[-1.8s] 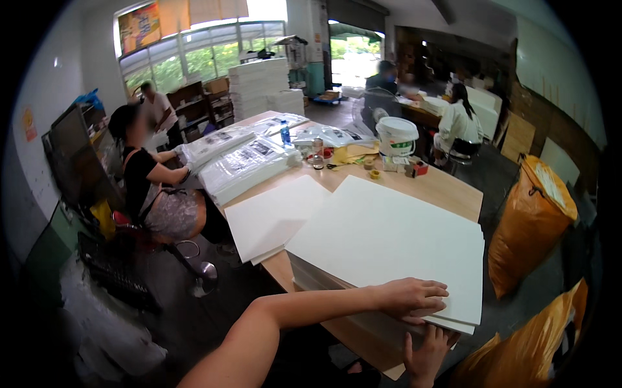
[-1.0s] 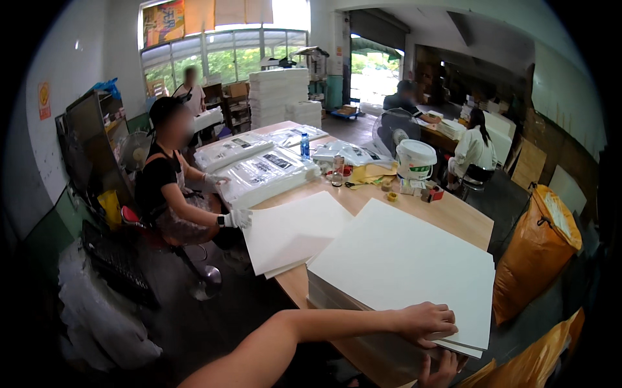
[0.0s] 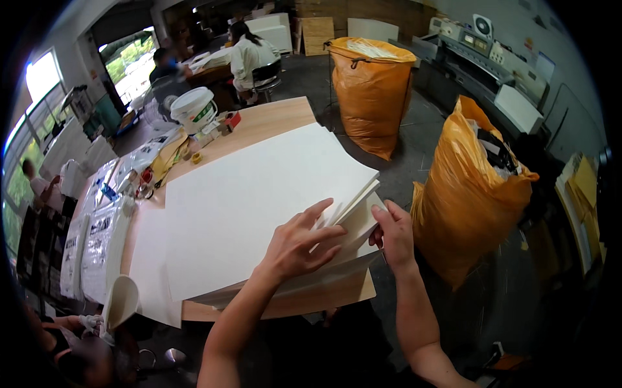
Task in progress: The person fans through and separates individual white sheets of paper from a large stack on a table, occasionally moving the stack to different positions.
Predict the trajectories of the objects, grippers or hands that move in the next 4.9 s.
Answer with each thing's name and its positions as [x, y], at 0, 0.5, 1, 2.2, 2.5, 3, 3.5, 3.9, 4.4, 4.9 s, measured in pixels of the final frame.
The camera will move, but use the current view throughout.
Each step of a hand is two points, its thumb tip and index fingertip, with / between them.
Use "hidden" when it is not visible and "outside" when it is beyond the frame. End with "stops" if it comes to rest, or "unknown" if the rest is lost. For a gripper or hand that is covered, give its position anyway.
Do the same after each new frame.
bundle of white paper sheets: [260, 209] [270, 203] [277, 202] [277, 201] [281, 199] [282, 199] [259, 207] [238, 219] [247, 239] [244, 225]
left hand: [336, 249]/[343, 232] [332, 251]/[341, 228] [330, 252]/[343, 234] [326, 250]/[340, 230] [328, 250]/[344, 233] [329, 255]/[342, 235] [336, 264]/[358, 243] [231, 272]/[229, 249] [229, 328]/[219, 320] [227, 299]/[228, 280]
right hand: [374, 207]/[378, 224] [376, 206]/[377, 224] [374, 205]/[375, 225] [373, 210]/[374, 229] [375, 205]/[377, 224] [379, 207]/[379, 228] [332, 277]/[331, 251] [339, 275]/[345, 244] [343, 257]/[355, 236] [375, 250]/[380, 231]

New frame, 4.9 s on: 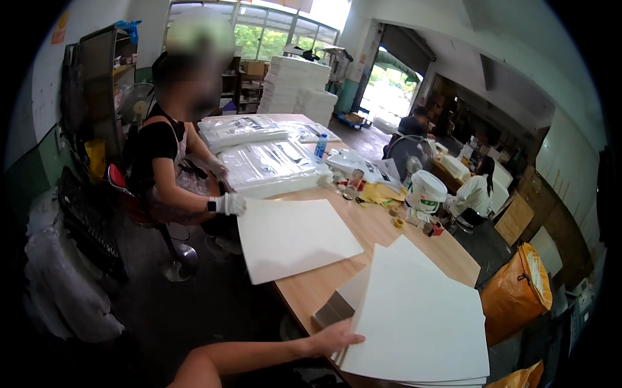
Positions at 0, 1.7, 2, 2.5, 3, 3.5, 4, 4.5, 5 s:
bundle of white paper sheets: [423, 315] [301, 237] [309, 238] stops
bundle of white paper sheets: hidden [413, 310] [413, 310] [413, 310] [413, 310] [413, 310] [416, 312] [426, 321] [422, 320]
left hand: [368, 337]/[370, 325] [261, 266]/[264, 268] [272, 275]/[272, 272] [335, 281]/[342, 276] [431, 341]/[440, 335] [431, 367]/[431, 366] [428, 366]/[435, 363] [423, 377]/[443, 361] [426, 362]/[441, 359]
right hand: outside outside outside outside/[457, 387] outside outside [463, 383]/outside [483, 368]/[472, 382] [476, 366]/[467, 377]

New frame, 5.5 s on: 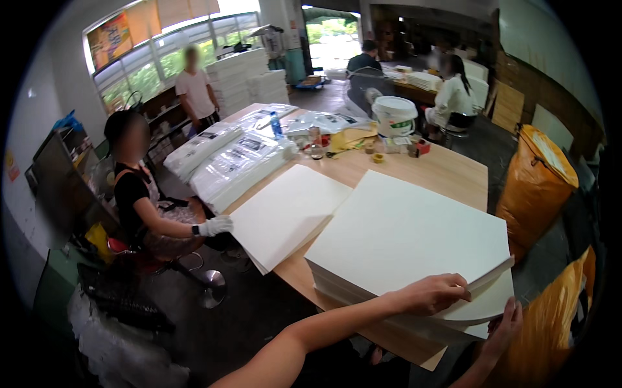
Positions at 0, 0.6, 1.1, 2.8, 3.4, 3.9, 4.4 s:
bundle of white paper sheets: [413, 238] [409, 234] [407, 236] [426, 254] stops
left hand: [453, 304]/[461, 301] [455, 305]/[461, 304] [455, 305]/[461, 304] [443, 322]/[462, 301] [450, 298]/[470, 291] [450, 308]/[467, 297] [445, 315]/[466, 299]
right hand: [513, 296]/[503, 308] [516, 299]/[504, 307] [513, 307]/[501, 316] [512, 291]/[503, 308] [506, 291]/[498, 310] [507, 293]/[497, 312] [505, 314]/[500, 325]

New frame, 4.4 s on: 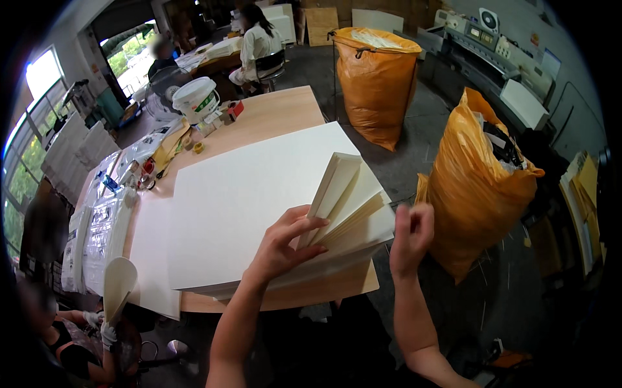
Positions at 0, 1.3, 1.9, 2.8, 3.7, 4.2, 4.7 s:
bundle of white paper sheets: [264, 206] [238, 201] [247, 205] [264, 200] [268, 197] stops
left hand: [323, 250]/[327, 223] [332, 224]/[341, 222] [325, 234]/[333, 222] [319, 233]/[334, 215] [327, 245]/[334, 228] [322, 242]/[334, 225] [328, 250]/[340, 227]
right hand: [387, 208]/[393, 220] [396, 197]/[391, 191] [379, 191]/[380, 208] [367, 193]/[373, 215] [375, 190]/[377, 213] [373, 192]/[377, 214] [356, 247]/[359, 234]

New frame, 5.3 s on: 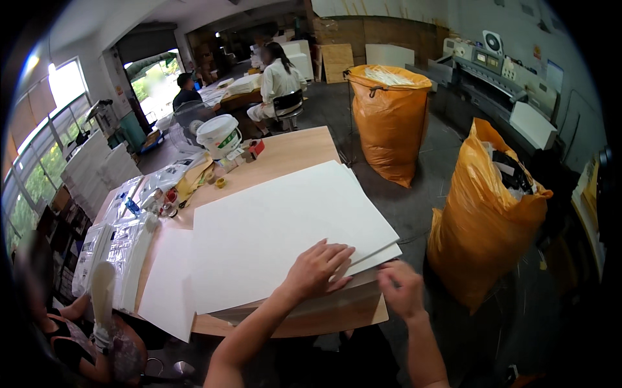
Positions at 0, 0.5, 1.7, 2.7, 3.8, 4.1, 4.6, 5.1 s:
bundle of white paper sheets: [287, 231] [285, 236] [297, 230] [292, 232] [286, 231] [278, 239] [296, 249] [266, 258]
left hand: [346, 274]/[353, 249] [342, 271]/[357, 261] [344, 282]/[355, 263] [341, 279]/[356, 262] [338, 284]/[357, 259] [220, 300]/[215, 286] [230, 340]/[218, 334] [255, 329]/[246, 310]
right hand: [381, 276]/[384, 271] [388, 242]/[391, 257] [385, 236]/[388, 254] [391, 236]/[394, 255] [349, 301]/[351, 281] [345, 298]/[357, 278] [367, 288]/[377, 266] [365, 268]/[366, 250]

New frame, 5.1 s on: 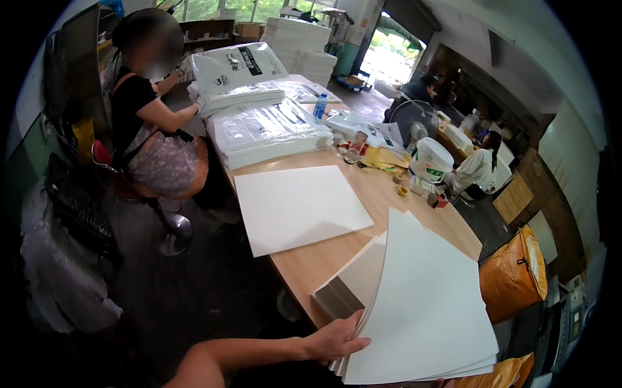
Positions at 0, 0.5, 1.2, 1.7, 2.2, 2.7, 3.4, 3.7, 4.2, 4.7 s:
bundle of white paper sheets: [426, 306] [321, 181] [301, 211] [360, 241] stops
left hand: [367, 341]/[362, 314] [241, 230]/[245, 216] [233, 233]/[235, 229] [427, 334]/[437, 333] [430, 357]/[441, 350] [430, 360]/[450, 347] [431, 356]/[449, 351] [425, 363]/[449, 357] [425, 365]/[447, 357] [420, 367]/[447, 362]
right hand: [446, 370]/[446, 358] [323, 229]/[341, 222] [279, 295]/[275, 299] [442, 387]/outside [466, 363]/[454, 373] [476, 364]/[464, 374] [476, 359]/[464, 372] [478, 361]/[466, 373] [479, 364]/[466, 375] [415, 376]/[421, 367]

